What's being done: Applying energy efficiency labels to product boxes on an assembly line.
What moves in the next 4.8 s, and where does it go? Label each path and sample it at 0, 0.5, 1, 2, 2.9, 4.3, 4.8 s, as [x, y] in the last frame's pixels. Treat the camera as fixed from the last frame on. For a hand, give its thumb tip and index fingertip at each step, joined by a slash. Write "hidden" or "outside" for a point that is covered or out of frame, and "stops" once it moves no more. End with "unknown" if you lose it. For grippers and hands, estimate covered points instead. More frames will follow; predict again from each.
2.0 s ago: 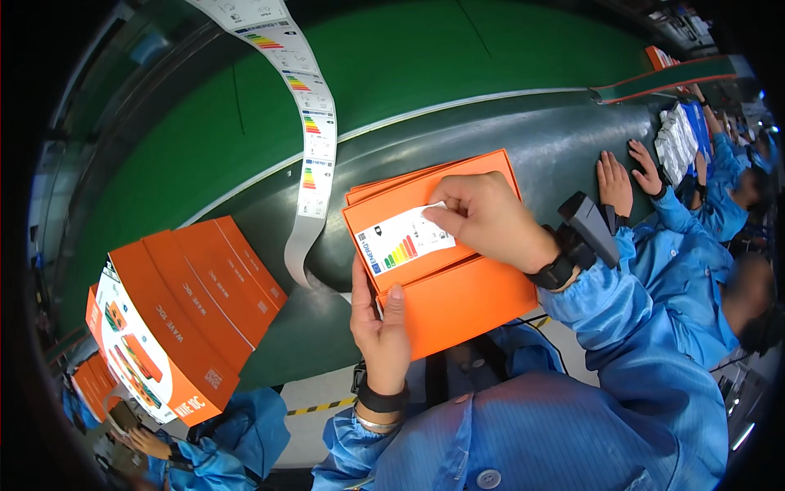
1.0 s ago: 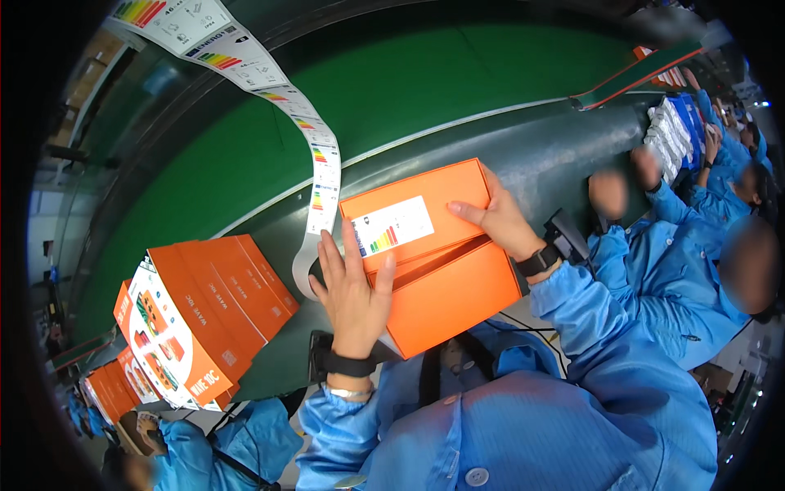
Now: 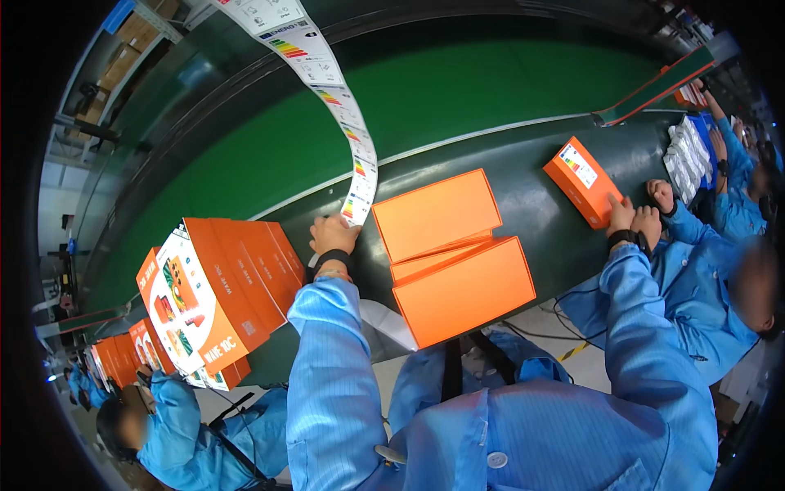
long strip of energy labels: [361, 160] [343, 159] [301, 195] [281, 220] [354, 172] stops
orange phone box: [584, 182] [680, 233] [680, 233] [680, 233] [680, 233] hidden hidden
energy label sticker: [578, 166] [603, 181] [676, 236] [676, 236] hidden hidden hidden
energy label sticker: hidden hidden hidden [356, 413] [457, 362] [444, 315] [444, 308]
left hand: [358, 234]/[343, 224] [370, 268]/[348, 265] [342, 298]/[346, 297] [315, 329]/[326, 312] [422, 387]/[417, 384] unknown
right hand: [611, 191]/[610, 188] [341, 180]/[351, 135] [303, 228]/[295, 182] [375, 358]/[366, 353] [468, 361]/[458, 327] [461, 293]/[472, 293] [462, 291]/[471, 289]

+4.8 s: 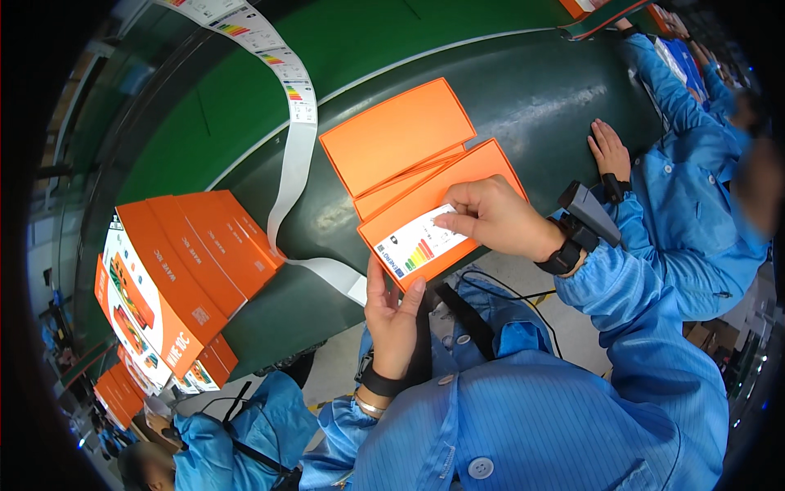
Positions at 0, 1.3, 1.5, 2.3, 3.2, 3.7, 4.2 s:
long strip of energy labels: [302, 123] [302, 123] [302, 123] [240, 137] [209, 195] [320, 136] [283, 93]
orange phone box: [442, 211] [488, 196] [570, 109] [636, 97] stops
energy label sticker: [420, 241] [480, 198] [572, 85] hidden [655, 79] [655, 79] hidden
energy label sticker: hidden hidden hidden [279, 221] [314, 343] [391, 270] [436, 132]
left hand: [419, 280]/[381, 246] [384, 218]/[335, 188] [296, 137]/[245, 125] [291, 223]/[301, 210] [249, 224]/[272, 206] [394, 288]/[380, 279] [356, 201]/[325, 174]
right hand: [442, 223]/[453, 220] [533, 149]/[530, 133] [609, 116]/[602, 116] [313, 210]/[270, 161] [386, 358]/[369, 347] [417, 282]/[381, 260] [462, 129]/[461, 126]

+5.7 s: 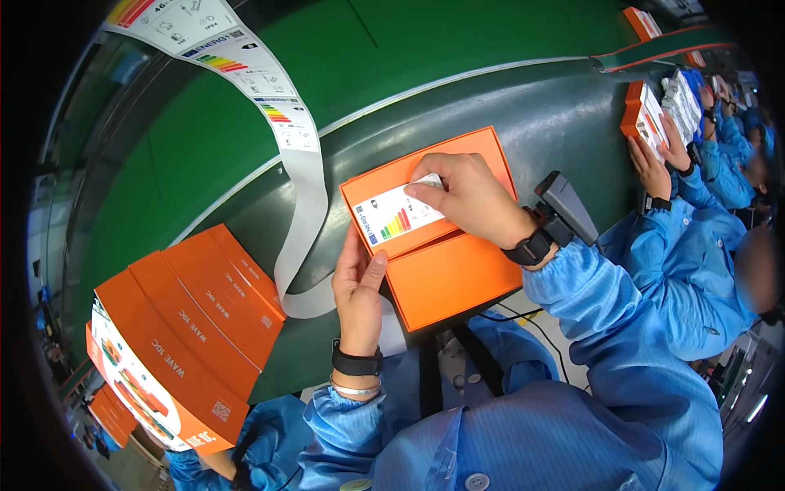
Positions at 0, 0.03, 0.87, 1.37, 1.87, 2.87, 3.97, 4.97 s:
long strip of energy labels: [299, 147] [299, 147] [299, 147] [299, 147] [278, 110] [181, 251] [322, 154] [322, 154]
orange phone box: [426, 188] [427, 187] [438, 181] [562, 119] [666, 147] stops
orange phone box: [451, 279] [451, 279] [451, 279] [451, 279] [451, 279] [451, 279] [451, 279] [468, 276]
energy label sticker: [400, 211] [402, 210] [409, 200] [539, 107] [659, 143] [659, 143] [659, 143] hidden
energy label sticker: hidden hidden hidden hidden [388, 242] [389, 484] [476, 297] [452, 305]
left hand: [381, 251]/[359, 219] [381, 250]/[360, 218] [388, 249]/[362, 209] [307, 149]/[209, 142] [301, 161]/[308, 148] [227, 251]/[252, 236] [421, 335]/[371, 305] [433, 325]/[399, 290]
right hand: [411, 187]/[415, 182] [410, 188]/[416, 181] [461, 169]/[490, 120] [606, 133]/[594, 130] [418, 181]/[407, 121] [442, 429]/[433, 435] [484, 268]/[484, 259] [457, 276]/[458, 268]

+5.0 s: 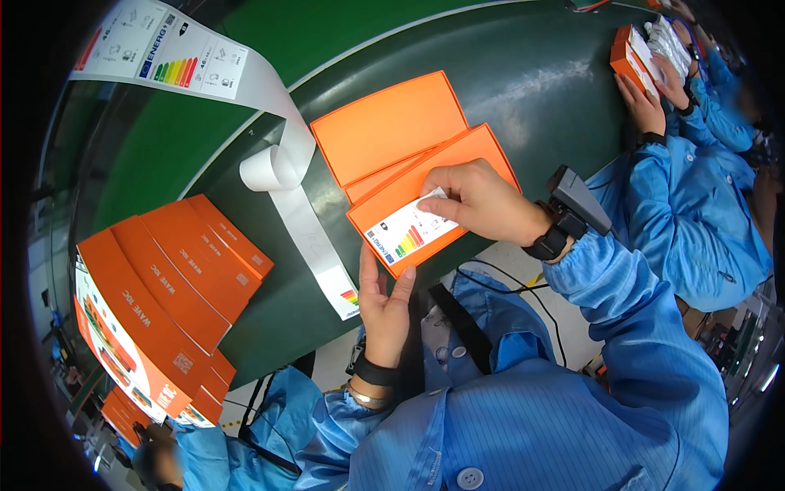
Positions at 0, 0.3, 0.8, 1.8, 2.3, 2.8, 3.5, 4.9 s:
long strip of energy labels: [270, 93] [270, 93] [270, 93] [270, 93] [136, 85] [134, 128] [207, 69] [207, 69]
orange phone box: [432, 199] [435, 197] [448, 200] [585, 85] [678, 52] stops
orange phone box: [388, 128] [388, 128] [388, 128] [388, 128] [388, 128] [388, 128] [388, 128] [377, 116]
energy label sticker: [411, 227] [409, 227] [405, 234] [562, 77] [648, 81] stops
energy label sticker: hidden hidden hidden hidden hidden [215, 183] [420, 296] [381, 155]
left hand: [412, 269]/[374, 236] [412, 269]/[373, 235] [402, 275]/[375, 243] [229, 137]/[164, 152] [172, 94]/[187, 73] [124, 154]/[158, 99] [418, 304]/[396, 281] [351, 183]/[335, 161]
right hand: [427, 207]/[430, 201] [423, 205]/[426, 197] [400, 261]/[386, 199] [622, 94]/[610, 95] [196, 74]/[138, 19] [177, 142]/[146, 108] [428, 290]/[405, 289] [389, 124]/[393, 124]

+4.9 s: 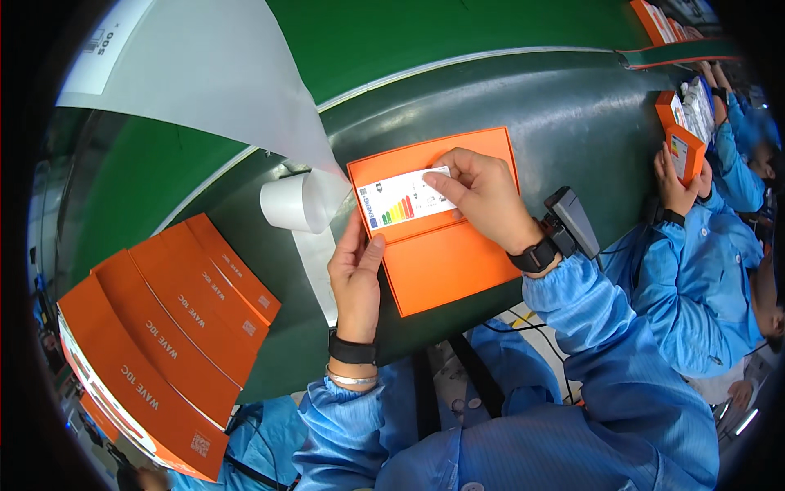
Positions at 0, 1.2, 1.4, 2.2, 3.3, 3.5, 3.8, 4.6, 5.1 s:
long strip of energy labels: [251, 98] [251, 98] [251, 98] [251, 98] hidden hidden [335, 76] stops
orange phone box: [432, 183] [445, 174] [429, 180] [693, 156] stops
orange phone box: [451, 265] [451, 265] [451, 265] [451, 265] [451, 265] [451, 265] [451, 265] [451, 265] [472, 244]
energy label sticker: [406, 198] [394, 196] [414, 191] [694, 164] stops
energy label sticker: hidden hidden hidden hidden hidden hidden [497, 460] [490, 284] [470, 276]
right hand: [430, 178]/[432, 176] [371, 226]/[366, 163] [457, 152]/[483, 104] [625, 80]/[636, 62] unknown

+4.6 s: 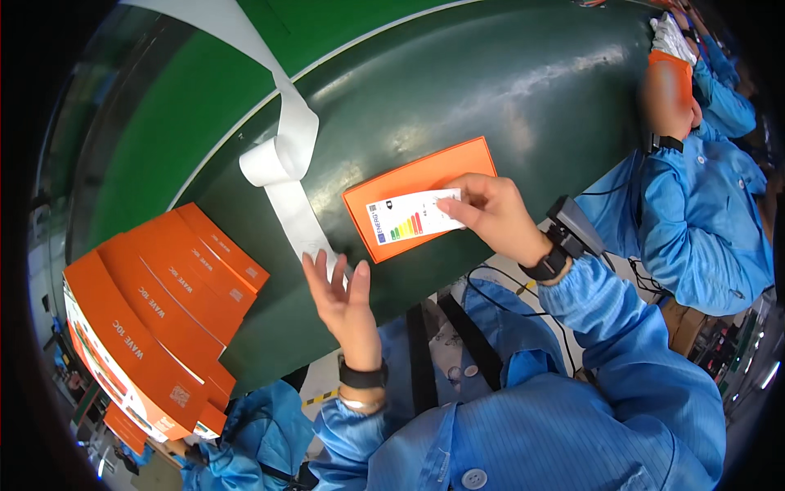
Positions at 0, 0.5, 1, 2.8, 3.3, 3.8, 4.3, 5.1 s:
long strip of energy labels: [272, 64] [272, 64] [272, 64] [272, 64] outside outside stops
orange phone box: [420, 196] [423, 192] [425, 194] [596, 75] [597, 66] stops
energy label sticker: [415, 215] [394, 210] [396, 213] [597, 55] [619, 50] hidden hidden hidden
stack of orange WAVE 10C boxes: [162, 313] [162, 313] [162, 313] [162, 313] [162, 313] [201, 298] [251, 332] [268, 366]
left hand: [356, 267]/[311, 253] [390, 253]/[364, 220] [390, 255]/[365, 222] [495, 275]/[454, 208] [151, 451]/[145, 425] [202, 436]/[203, 401] [207, 419]/[225, 384] [263, 468]/[264, 425]
right hand: [442, 204]/[442, 198] [422, 196]/[425, 192] [422, 200]/[425, 198] [611, 119]/[615, 119] [271, 164]/[274, 157] [180, 170]/[193, 186] [226, 221]/[240, 230] [265, 232]/[255, 273]

